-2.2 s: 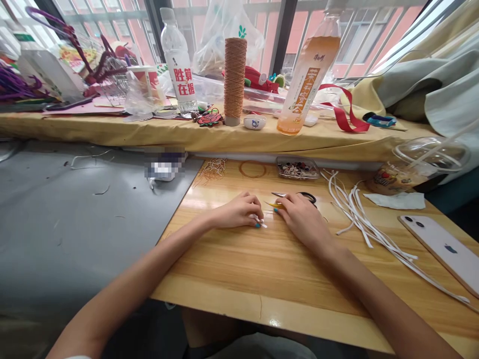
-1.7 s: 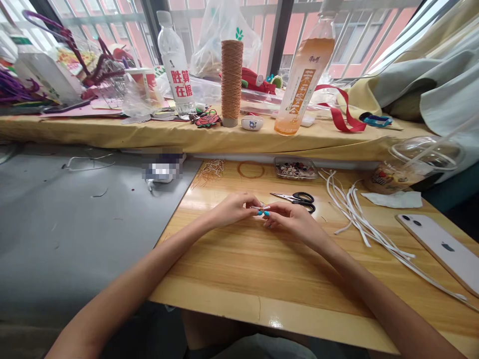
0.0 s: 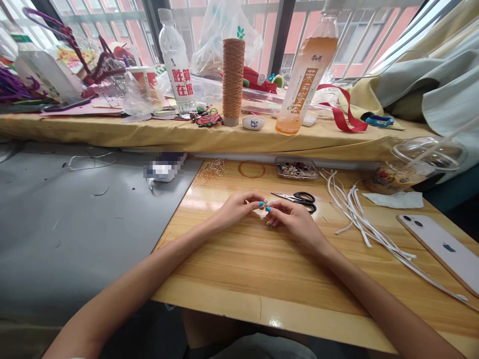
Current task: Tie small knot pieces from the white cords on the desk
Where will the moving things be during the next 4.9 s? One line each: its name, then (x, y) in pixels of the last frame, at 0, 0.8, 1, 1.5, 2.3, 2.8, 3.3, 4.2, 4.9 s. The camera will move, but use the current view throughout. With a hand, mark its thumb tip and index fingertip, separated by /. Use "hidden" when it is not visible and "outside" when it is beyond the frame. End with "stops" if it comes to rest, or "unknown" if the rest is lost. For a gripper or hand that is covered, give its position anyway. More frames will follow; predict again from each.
small white cord knot: (265, 206) (256, 217) (260, 217) (260, 217) (263, 216) (263, 219) (265, 220) stops
yellow tweezers: hidden (279, 208) (279, 206) (300, 169) (312, 200) (311, 205) (300, 215) (293, 214) (297, 214)
left hand: (263, 204)/(266, 204) (254, 205)/(258, 209) (252, 198)/(256, 195) (255, 205)/(262, 204) (259, 218)/(267, 212) (260, 217)/(260, 213) (265, 228)/(265, 217) (266, 228)/(263, 218) (256, 215)/(262, 219)
right hand: (267, 208)/(264, 211) (285, 208)/(285, 207) (287, 208)/(290, 211) (310, 180)/(299, 178) (284, 204)/(285, 203) (282, 200)/(280, 199) (277, 211)/(278, 208) stops

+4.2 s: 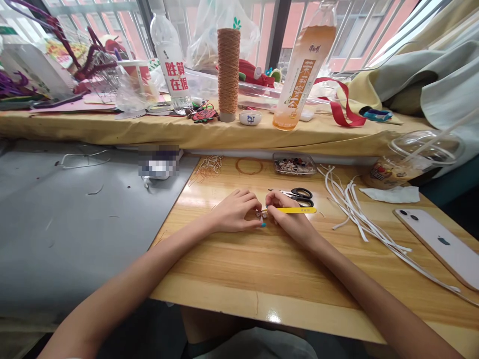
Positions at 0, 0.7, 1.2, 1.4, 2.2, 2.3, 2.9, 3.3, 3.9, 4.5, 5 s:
small white cord knot: (263, 216) (263, 218) (262, 216) (262, 215) (259, 218) (259, 218) (259, 219) (264, 217) (264, 216) (262, 210) (261, 206)
yellow tweezers: (290, 210) (295, 209) (289, 211) (287, 214) (291, 212) (288, 212) (290, 214) (290, 211) (289, 215) (307, 209) (298, 209)
left hand: (263, 224)/(260, 214) (253, 211)/(259, 215) (253, 212)/(259, 216) (255, 211)/(258, 216) (246, 205)/(255, 214) (247, 206)/(256, 214) (253, 208)/(258, 214) (253, 209)/(258, 214) (253, 208)/(258, 212) (259, 211)/(256, 203) (254, 210)/(253, 207)
right hand: (270, 208)/(269, 207) (272, 207)/(272, 205) (269, 209)/(268, 209) (269, 210)/(267, 210) (269, 209)/(268, 205) (267, 211)/(267, 207) (268, 212)/(267, 211) (270, 209)/(269, 208) (270, 207)/(269, 209) (282, 196)/(290, 189) (274, 202)/(280, 194)

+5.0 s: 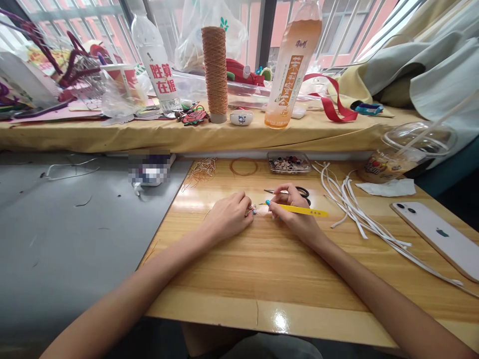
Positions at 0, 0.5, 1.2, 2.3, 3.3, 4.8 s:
small white cord knot: (255, 209) (255, 205) (259, 202) (260, 202) (255, 218) (259, 223)
yellow tweezers: (294, 209) (291, 212) (294, 221) (289, 215) (304, 203) (292, 214)
left hand: (250, 212)/(249, 209) (252, 208)/(255, 202) (254, 205)/(260, 204) (258, 205)/(262, 206) (252, 216)/(258, 214) (256, 220)/(259, 223)
right hand: (270, 203)/(276, 195) (269, 203)/(274, 198) (270, 204)/(276, 201) (269, 199)/(264, 199) (276, 201)/(278, 193) (268, 217)/(266, 213)

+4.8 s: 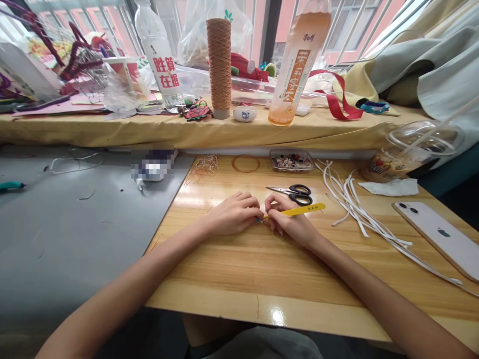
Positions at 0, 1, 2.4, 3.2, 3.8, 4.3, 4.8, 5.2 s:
left hand: (258, 217)/(261, 219) (258, 217)/(258, 220) (256, 215)/(260, 218) (249, 207)/(257, 211) (256, 219)/(259, 219) (257, 214)/(257, 214) (255, 213)/(258, 215) (254, 211)/(259, 216)

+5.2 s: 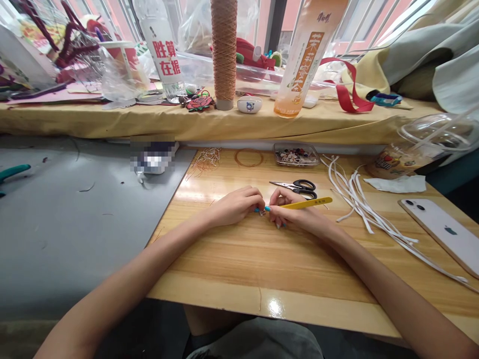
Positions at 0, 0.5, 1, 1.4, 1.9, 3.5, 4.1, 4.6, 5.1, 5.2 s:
yellow tweezers: (299, 204) (297, 205) (296, 201) (295, 198) (298, 196) hidden (287, 210) (230, 177) (216, 179) (214, 186)
bunch of white cords: (364, 208) (364, 208) (364, 208) (364, 208) (364, 208) (364, 208) (364, 208) (363, 208) (379, 199) (379, 202)
left hand: (257, 205)/(263, 210) (257, 203)/(263, 206) (258, 206)/(263, 213) (261, 210)/(264, 216) (255, 206)/(262, 211) (254, 193)/(260, 183) (273, 217)/(273, 212) (220, 193)/(221, 196) (217, 189)/(210, 196) (223, 183)/(211, 189)
right hand: (269, 209)/(272, 207) (267, 212)/(269, 215) (267, 200)/(274, 211) (267, 199)/(274, 209) (271, 198)/(275, 208) (306, 155)/(304, 155) (291, 202)/(294, 198) (336, 181)/(339, 187) (354, 174)/(353, 173) (355, 172)/(353, 173)

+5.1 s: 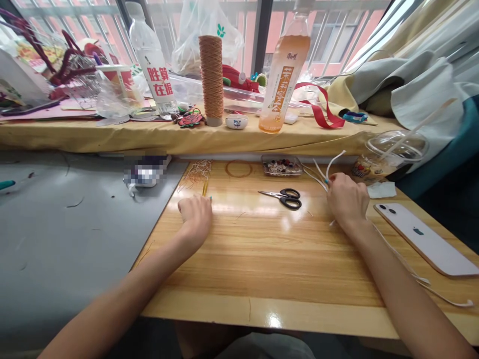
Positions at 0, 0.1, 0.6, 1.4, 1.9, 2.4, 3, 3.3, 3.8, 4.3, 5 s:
single white cord: (329, 177) (327, 181) (346, 167) (256, 192) (249, 184) (259, 173) (268, 200) (295, 222) (284, 235) (255, 249) (255, 250)
bunch of white cords: (352, 204) (351, 207) (349, 222) stops
left hand: (207, 199)/(201, 206) (213, 194)/(201, 199) (240, 199)/(234, 185) (214, 183)/(211, 190) (191, 172)/(193, 182) (201, 174)/(206, 176) (237, 198)/(238, 202) (253, 224)/(258, 232) (255, 210)/(260, 213) (251, 198)/(255, 184) (253, 201)/(261, 195)
right hand: (332, 182)/(332, 181) (332, 180)/(331, 181) (339, 171)/(336, 169) (296, 193)/(291, 199) (301, 190)/(294, 196) (318, 171)/(315, 175) (285, 185)/(276, 186) (305, 183)/(299, 182) (283, 192)/(275, 190) (266, 212)/(255, 201) (265, 208)/(262, 206)

